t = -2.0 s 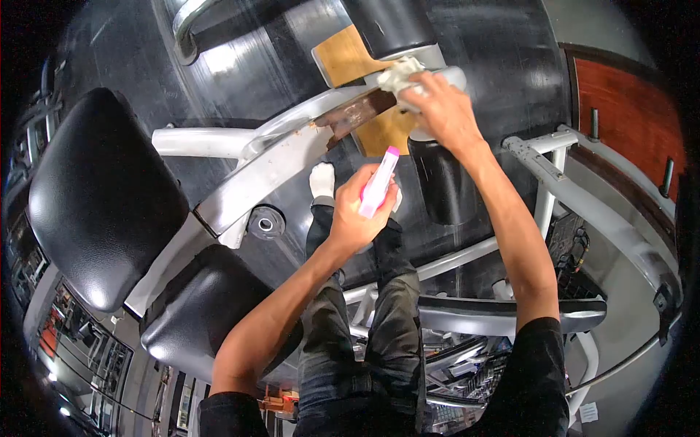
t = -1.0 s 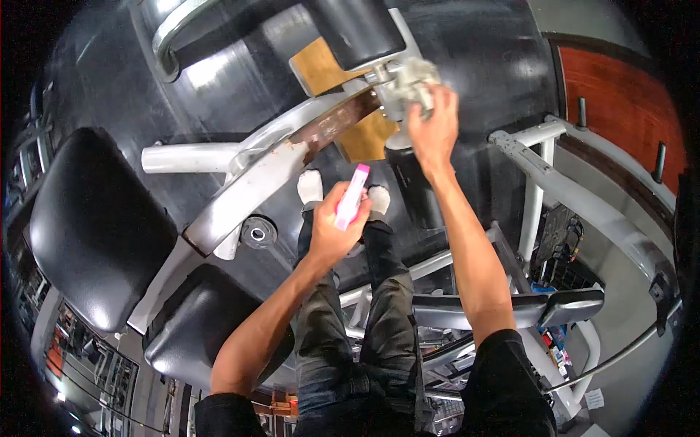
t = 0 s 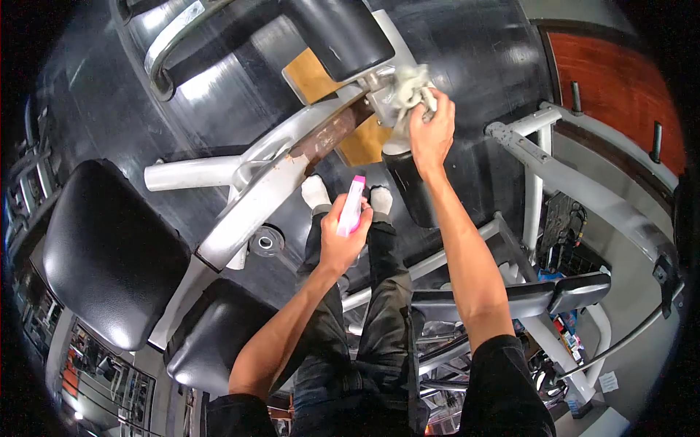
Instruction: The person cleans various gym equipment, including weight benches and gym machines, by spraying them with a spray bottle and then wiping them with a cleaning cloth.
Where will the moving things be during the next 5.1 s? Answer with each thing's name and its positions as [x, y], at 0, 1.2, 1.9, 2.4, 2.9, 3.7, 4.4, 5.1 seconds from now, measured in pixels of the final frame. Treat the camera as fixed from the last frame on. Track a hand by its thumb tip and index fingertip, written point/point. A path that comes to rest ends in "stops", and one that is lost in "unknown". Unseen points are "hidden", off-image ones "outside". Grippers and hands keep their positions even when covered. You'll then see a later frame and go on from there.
pink and white spray bottle: [351, 208] [345, 205] [339, 216] [369, 194] [393, 172] [341, 212] [308, 238] [276, 210]
off-white cleaning cloth: [410, 93] [414, 89] [430, 84] [419, 68] [416, 63] [379, 29] outside [336, 53]
left hand: [371, 211]/[365, 203] [362, 206]/[357, 200] [356, 212]/[354, 204] [387, 186]/[379, 178] [415, 167]/[407, 153] [364, 198]/[353, 187] [326, 227]/[313, 213] [307, 202]/[292, 188]
right hand: [420, 104]/[427, 93] [422, 101]/[433, 87] [437, 96]/[446, 73] [418, 71]/[418, 68] [420, 66]/[414, 58] outside outside outside

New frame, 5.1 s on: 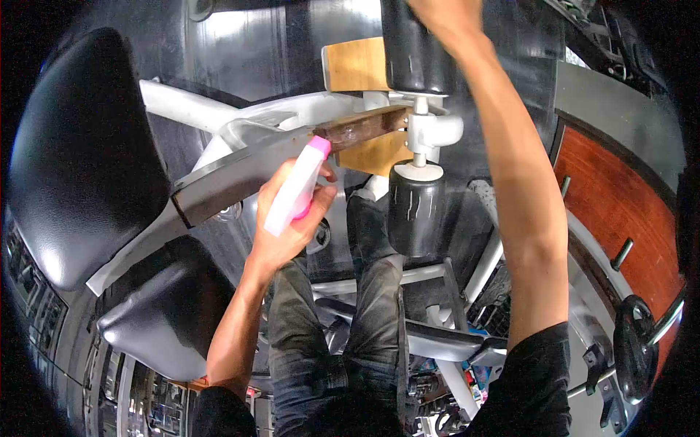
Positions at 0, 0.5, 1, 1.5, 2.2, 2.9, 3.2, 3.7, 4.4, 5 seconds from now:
off-white cleaning cloth: [419, 66] [400, 117] [421, 107] [447, 72] [470, 41] [472, 36] [467, 33] [471, 34] stops
right hand: outside [390, 104]/[385, 88] [437, 127]/[426, 104] outside [463, 46]/[462, 48] [467, 45]/[473, 44] [460, 47]/[473, 43] outside [477, 30]/[483, 31] [472, 48]/[481, 44]

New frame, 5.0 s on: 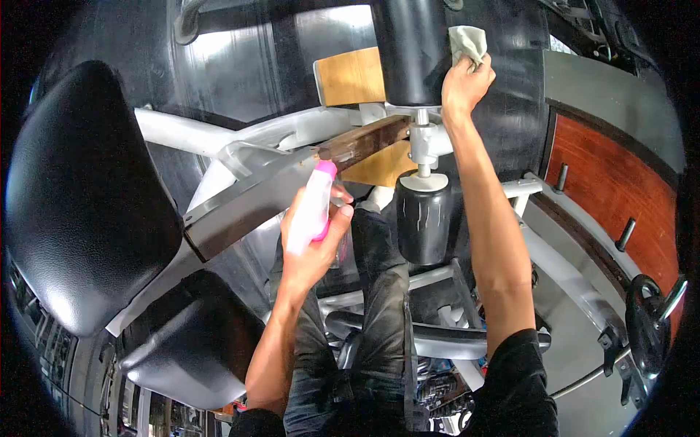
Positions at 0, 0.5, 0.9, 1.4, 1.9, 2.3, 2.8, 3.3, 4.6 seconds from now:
off-white cleaning cloth: [467, 45] [407, 43] [443, 39] [466, 99] [464, 37] [451, 18] [365, 135] [412, 75] [452, 63]
left hand: [351, 211]/[341, 197] [346, 208]/[335, 193] [345, 206]/[332, 190] [344, 205]/[332, 190] [340, 202]/[329, 189] [347, 207]/[336, 193] [346, 208]/[335, 193] [344, 206]/[332, 190] [354, 208]/[347, 193]
right hand: [466, 55]/[474, 50] [398, 61]/[389, 43] outside [477, 90]/[472, 79] [458, 47]/[468, 46] [449, 21]/[463, 7] [382, 131]/[371, 121] [439, 98]/[415, 75] [455, 80]/[462, 64]

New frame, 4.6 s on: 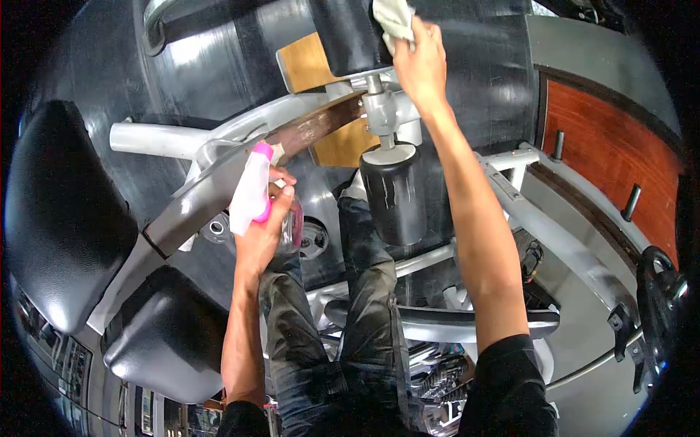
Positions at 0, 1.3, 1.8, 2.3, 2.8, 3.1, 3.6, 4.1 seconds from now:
pink and white spray bottle: [260, 199] [325, 259] [348, 344] [366, 417] outside outside outside [606, 412]
off-white cleaning cloth: [394, 20] [414, 189] [403, 235] [358, 288] [449, 340] [502, 359] [535, 358] [576, 356]
left hand: [292, 189]/[284, 174] [353, 259]/[352, 250] [373, 345]/[374, 337] [391, 411]/[399, 396] outside/[493, 436] outside [571, 427]/[582, 418] [616, 401]/[627, 390]
right hand: [399, 37]/[406, 19] [408, 225]/[414, 199] [397, 257]/[405, 233] [366, 294]/[364, 274] [468, 336]/[454, 329] [520, 354]/[514, 349] [537, 367]/[535, 349] [574, 368]/[575, 347]

